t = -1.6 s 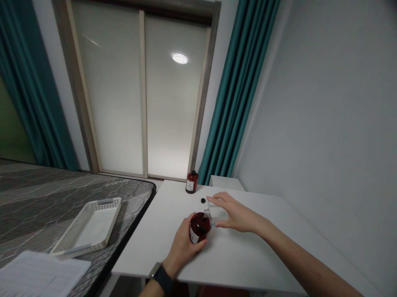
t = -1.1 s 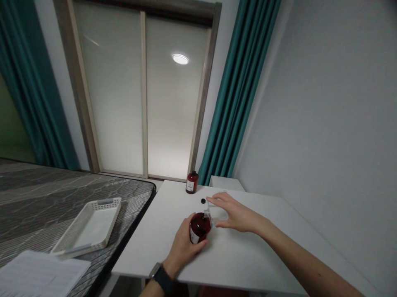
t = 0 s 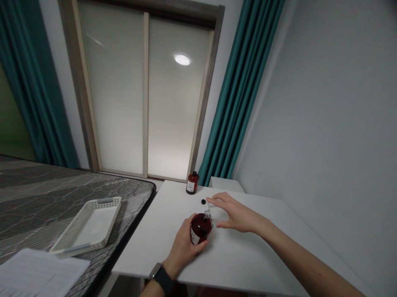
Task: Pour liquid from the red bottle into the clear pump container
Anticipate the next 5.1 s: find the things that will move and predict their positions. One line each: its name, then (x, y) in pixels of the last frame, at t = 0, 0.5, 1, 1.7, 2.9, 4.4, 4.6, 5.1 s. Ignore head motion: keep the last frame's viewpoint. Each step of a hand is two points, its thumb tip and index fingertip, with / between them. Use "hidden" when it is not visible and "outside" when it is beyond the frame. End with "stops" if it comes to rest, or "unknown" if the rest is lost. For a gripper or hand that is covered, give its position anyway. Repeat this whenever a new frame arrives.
dark red bottle with white label: (200, 228) (200, 228) (200, 228) (202, 225) (209, 212) stops
clear square pump container: (217, 212) (217, 212) (218, 213) (223, 221) (216, 188) stops
left hand: (202, 241)/(196, 215) (203, 240)/(197, 215) (202, 240)/(196, 215) (204, 235)/(200, 212) (203, 186)/(204, 183) (209, 193)/(212, 178) stops
right hand: (217, 227)/(205, 200) (217, 227)/(204, 200) (217, 227)/(206, 200) (223, 221)/(225, 207) (215, 193)/(220, 180) (215, 195)/(212, 180) stops

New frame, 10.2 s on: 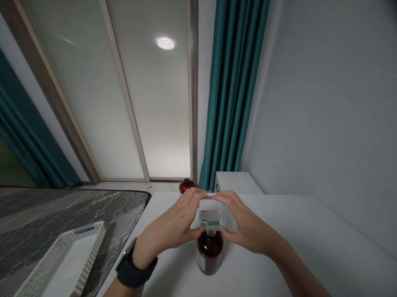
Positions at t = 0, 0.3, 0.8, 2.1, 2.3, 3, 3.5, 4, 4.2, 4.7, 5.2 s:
dark red bottle with white label: (210, 251) (210, 251) (210, 251) (210, 251) (210, 251) (210, 251) (210, 251) (211, 251) (211, 249) (208, 234) (208, 234)
clear square pump container: (211, 214) (211, 214) (211, 215) (213, 219) (213, 219) (213, 210) (207, 208) (198, 201) (198, 199) (198, 196) (203, 194)
left hand: (202, 226)/(212, 202) (201, 226)/(212, 203) (203, 234)/(212, 202) (202, 242)/(209, 207) (202, 243)/(209, 208) (203, 226)/(210, 195) (198, 224)/(203, 202) (192, 212)/(193, 195) (192, 210)/(192, 194) (193, 207)/(193, 192) (198, 208)/(199, 186)
right hand: (225, 227)/(210, 200) (222, 234)/(212, 198) (222, 232)/(212, 202) (224, 239)/(212, 209) (225, 239)/(213, 210) (220, 229)/(212, 196) (222, 223)/(221, 187) (218, 267)/(211, 235) (218, 261)/(211, 234) (214, 240)/(209, 223) (218, 202)/(216, 182)

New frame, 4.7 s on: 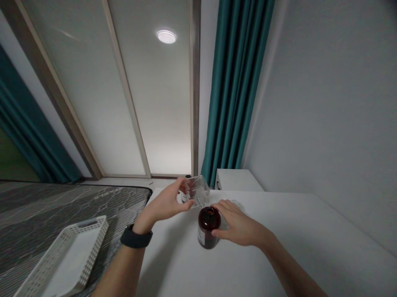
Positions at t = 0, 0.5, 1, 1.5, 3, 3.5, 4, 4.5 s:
clear square pump container: (198, 191) (203, 188) (206, 190) (208, 193) (210, 195) (211, 199) stops
left hand: (193, 201)/(193, 187) (198, 202)/(200, 181) (199, 204)/(201, 177) (204, 206)/(203, 177) (203, 211)/(207, 180) (201, 218)/(205, 187) (203, 217)/(209, 189) (203, 218)/(207, 191)
right hand: (214, 234)/(210, 217) (218, 197)/(216, 177) (211, 200)/(213, 177) (213, 202)/(216, 180) (217, 209)/(216, 183) (218, 216)/(215, 188) (221, 217)/(218, 193) (221, 217)/(216, 193)

